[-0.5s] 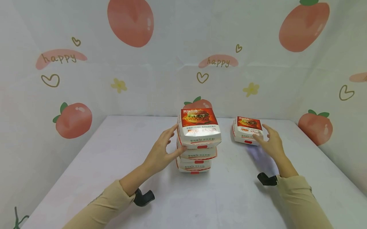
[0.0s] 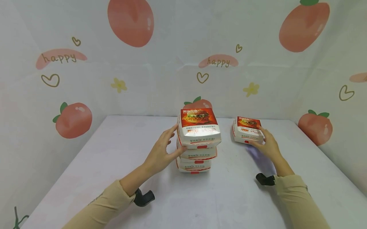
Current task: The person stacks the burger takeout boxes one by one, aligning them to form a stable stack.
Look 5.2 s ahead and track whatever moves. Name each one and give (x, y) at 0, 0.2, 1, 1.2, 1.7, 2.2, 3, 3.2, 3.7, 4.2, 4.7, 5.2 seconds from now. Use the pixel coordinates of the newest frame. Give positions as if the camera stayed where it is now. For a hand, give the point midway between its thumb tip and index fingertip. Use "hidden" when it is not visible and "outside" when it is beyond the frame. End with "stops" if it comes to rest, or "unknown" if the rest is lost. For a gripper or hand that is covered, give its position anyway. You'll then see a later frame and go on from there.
red and white burger takeout box: (248, 130) (248, 130) (248, 131) (248, 131) (250, 131) (250, 126) (248, 119) (247, 117) (246, 112) (246, 107) (246, 103) (242, 100)
right hand: (254, 134) (254, 135) (256, 136) (257, 136) (257, 135) (258, 131) (256, 124) (256, 123) (255, 117) (256, 113) (256, 110) (253, 108)

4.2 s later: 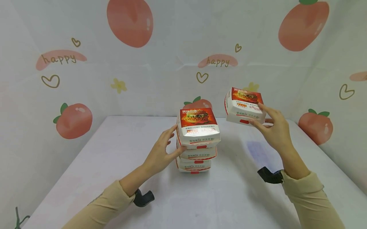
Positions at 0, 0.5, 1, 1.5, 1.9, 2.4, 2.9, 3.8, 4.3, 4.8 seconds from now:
red and white burger takeout box: (245, 106) (245, 103) (241, 100) (234, 97) (224, 98) (213, 101) (206, 104) (200, 106) stops
right hand: (255, 112) (256, 110) (252, 107) (245, 105) (236, 106) (226, 109) (219, 111) (213, 114) stops

